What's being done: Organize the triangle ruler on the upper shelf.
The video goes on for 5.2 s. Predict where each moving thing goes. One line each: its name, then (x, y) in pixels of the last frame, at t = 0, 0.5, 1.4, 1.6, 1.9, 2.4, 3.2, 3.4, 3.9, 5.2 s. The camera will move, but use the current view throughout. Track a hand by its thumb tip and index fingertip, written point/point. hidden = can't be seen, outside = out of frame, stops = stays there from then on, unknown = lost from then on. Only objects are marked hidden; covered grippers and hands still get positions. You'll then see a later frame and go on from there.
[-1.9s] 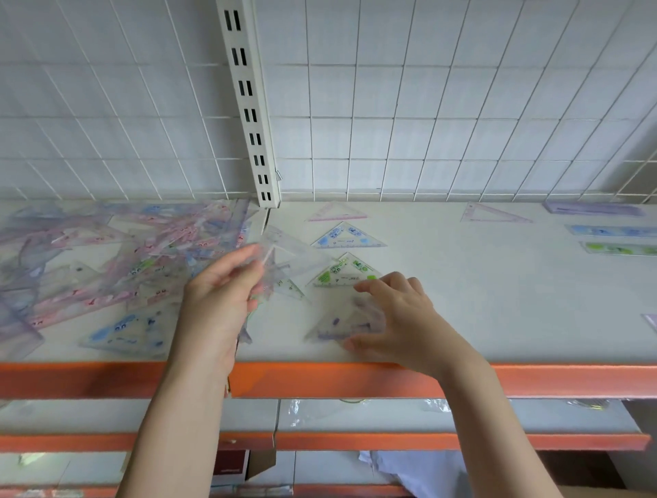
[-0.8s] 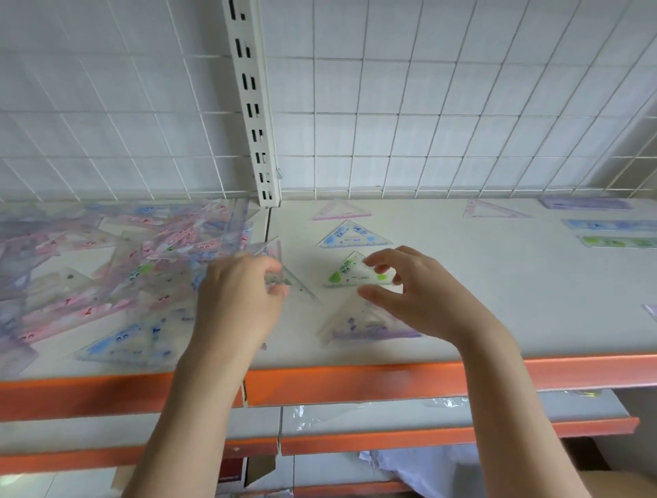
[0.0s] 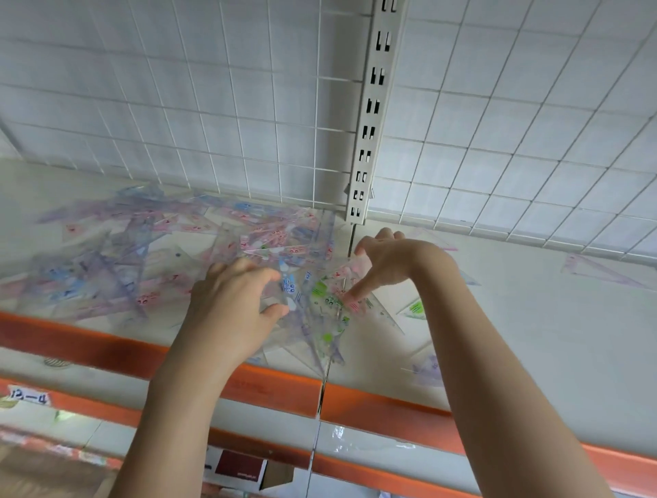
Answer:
pink cartoon set square: (352, 282) (373, 277) (434, 285) (434, 287) (429, 297) (419, 300) (413, 299) (415, 296) (473, 271) (408, 226)
long green cartoon triangle ruler: (339, 298) (339, 298) (339, 298) (339, 298) (339, 298) (341, 296) (326, 296) (337, 283) (365, 236) (329, 214)
left hand: (289, 295)/(280, 264) (326, 281)/(320, 253) (364, 314)/(374, 285) (362, 314)/(375, 288) (347, 303)/(363, 278) (341, 304)/(354, 274) (342, 291)/(341, 269) (350, 282)/(347, 269) (360, 214)/(362, 215) (342, 220)/(307, 199)
right hand: (343, 302)/(356, 252) (363, 285)/(381, 265) (445, 277)/(453, 282) (447, 286)/(455, 290) (445, 293)/(450, 296) (434, 299)/(438, 301) (435, 297)/(437, 299) (443, 292)/(445, 298) (483, 280)/(492, 267) (402, 238)/(425, 233)

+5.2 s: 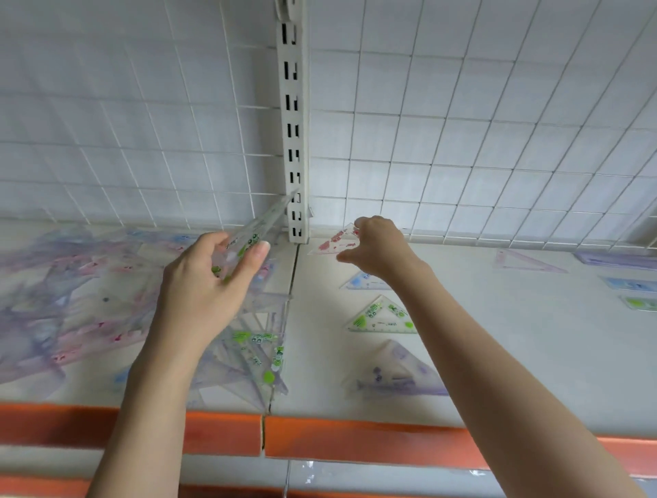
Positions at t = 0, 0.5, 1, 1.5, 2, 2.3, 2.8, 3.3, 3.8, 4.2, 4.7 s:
pink cartoon set square: (342, 242) (307, 250) (304, 253) (308, 253) (293, 255) (305, 256) (305, 256) (304, 256) (307, 252) (309, 254) (308, 262)
long green cartoon triangle ruler: (246, 242) (223, 244) (231, 237) (240, 242) (233, 250) (239, 253) (252, 253) (251, 252) (241, 253) (237, 256) (239, 265)
left hand: (262, 247)/(234, 228) (237, 248)/(209, 214) (243, 240)/(215, 210) (251, 244)/(223, 214) (246, 255)/(218, 221) (252, 257)/(225, 224) (264, 256)/(236, 225) (263, 256)/(233, 223) (251, 255)/(221, 223) (247, 260)/(218, 227) (251, 270)/(221, 235)
right hand: (340, 254)/(361, 247) (309, 259)/(321, 241) (293, 269)/(299, 274) (289, 270)/(298, 268) (290, 268)/(296, 263) (328, 258)/(339, 260) (350, 259)/(354, 263) (304, 269)/(310, 274) (297, 270)/(304, 263) (297, 273)/(304, 273) (301, 280)/(305, 284)

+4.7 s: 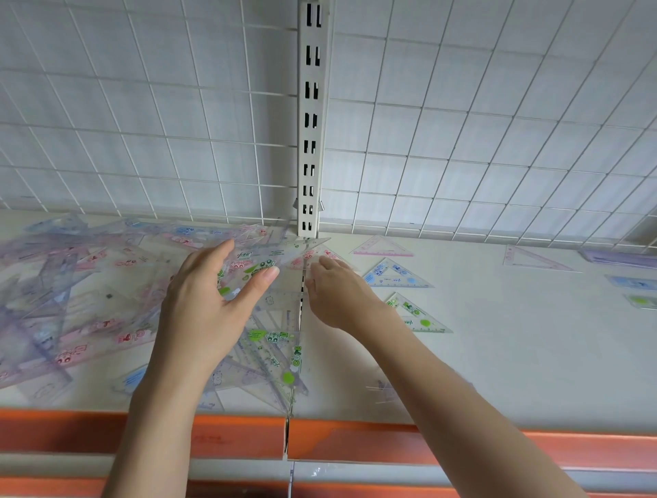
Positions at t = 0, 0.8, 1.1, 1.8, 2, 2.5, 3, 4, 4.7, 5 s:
long green cartoon triangle ruler: (259, 263) (260, 267) (259, 267) (246, 260) (258, 263) (401, 248) (556, 291) (565, 287) (553, 285) (553, 285)
left hand: (273, 269)/(235, 230) (274, 276)/(237, 234) (273, 275)/(236, 234) (258, 266)/(221, 225) (268, 271)/(233, 226) (428, 254)/(386, 214) (594, 301)/(542, 277) (613, 310)/(564, 283) (384, 289)/(348, 254) (264, 298)/(248, 273)
right hand: (313, 276)/(315, 280) (307, 281)/(313, 286) (307, 278)/(310, 282) (316, 263)/(316, 274) (316, 261)/(313, 258) (485, 270)/(470, 249) (645, 319)/(618, 288) (626, 302)/(608, 283) (413, 277)/(412, 250) (302, 294)/(308, 260)

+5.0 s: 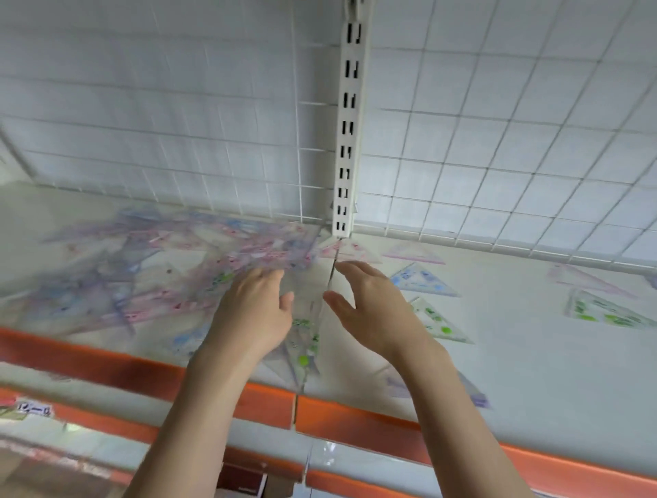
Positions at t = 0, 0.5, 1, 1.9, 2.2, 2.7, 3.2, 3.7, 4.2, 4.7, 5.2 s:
green cartoon set square: (303, 339) (303, 339) (329, 314) (413, 275) (418, 264) (401, 273) (415, 313) (426, 320) stops
long blue cartoon triangle ruler: (255, 284) (255, 284) (268, 283) (249, 278) (253, 266) (290, 283) (327, 271) (376, 269) (588, 336) (645, 364) (646, 358)
left hand: (291, 285)/(281, 263) (258, 288)/(248, 275) (292, 294)/(261, 264) (254, 298)/(241, 260) (267, 269)/(258, 257) (286, 264)/(275, 245) (302, 260)/(305, 239) (357, 261)/(355, 236) (566, 320)/(568, 302) outside/(630, 353) outside/(653, 360)
right hand: (324, 286)/(334, 256) (274, 359)/(310, 317) (329, 305)/(322, 305) (416, 269)/(418, 265) (432, 243)/(423, 246) (415, 257)/(396, 238) (424, 290)/(411, 272) (464, 292)/(456, 271) outside outside outside

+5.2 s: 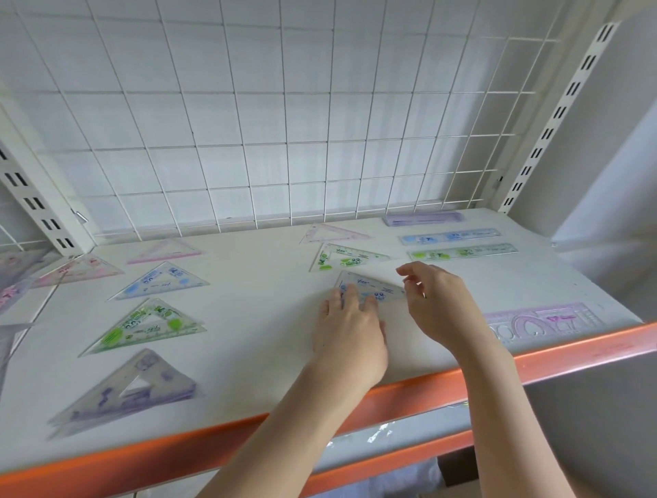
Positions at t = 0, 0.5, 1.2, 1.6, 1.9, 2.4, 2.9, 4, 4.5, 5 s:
long clear purple triangle ruler: outside outside outside outside outside outside outside outside outside (99, 298)
left hand: (376, 316)/(366, 288) (296, 294)/(285, 257) outside outside outside outside outside outside outside outside
right hand: (412, 278)/(397, 269) (345, 270)/(333, 259) (5, 358)/(12, 331) outside outside outside outside outside outside (103, 309)/(89, 304)

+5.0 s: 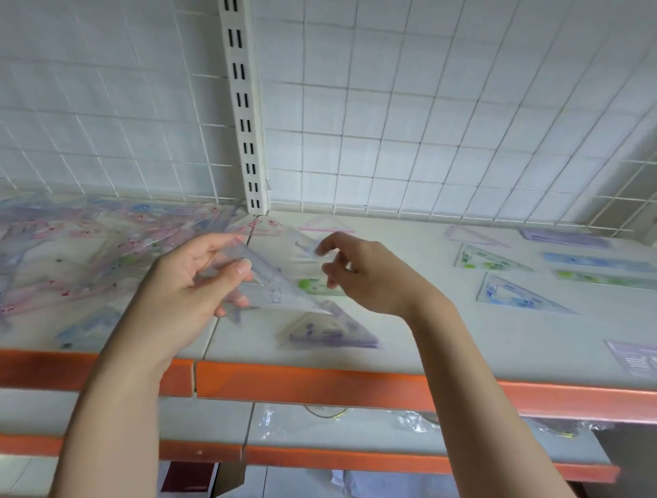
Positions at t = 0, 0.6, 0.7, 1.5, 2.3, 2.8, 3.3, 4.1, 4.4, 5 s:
long clear purple triangle ruler: (264, 284) (439, 284) (452, 283) (502, 283) (554, 340) (523, 338) stops
long clear purple triangle ruler: (313, 252) (508, 256) (528, 262) (522, 338) stops
clear triangle ruler: (175, 301) (175, 301) (175, 301) (175, 301) (175, 301) (175, 301) (175, 301) (175, 301) (175, 301) (201, 286)
left hand: (246, 260)/(251, 234) (464, 299)/(417, 236) (467, 301)/(431, 236) (527, 298)/(471, 244) (596, 347)/(526, 298) (488, 321)/(453, 301) (278, 299)/(265, 273) (112, 311)/(111, 274) (124, 301)/(131, 271) (179, 291)/(176, 252)
right hand: (326, 260)/(314, 254) (525, 278)/(531, 245) (547, 282)/(559, 259) (554, 355)/(538, 310) (614, 319)/(594, 303) (512, 294)/(500, 283) (318, 291)/(315, 273) (175, 310)/(211, 275) (196, 297)/(233, 295) (219, 295)/(233, 298)

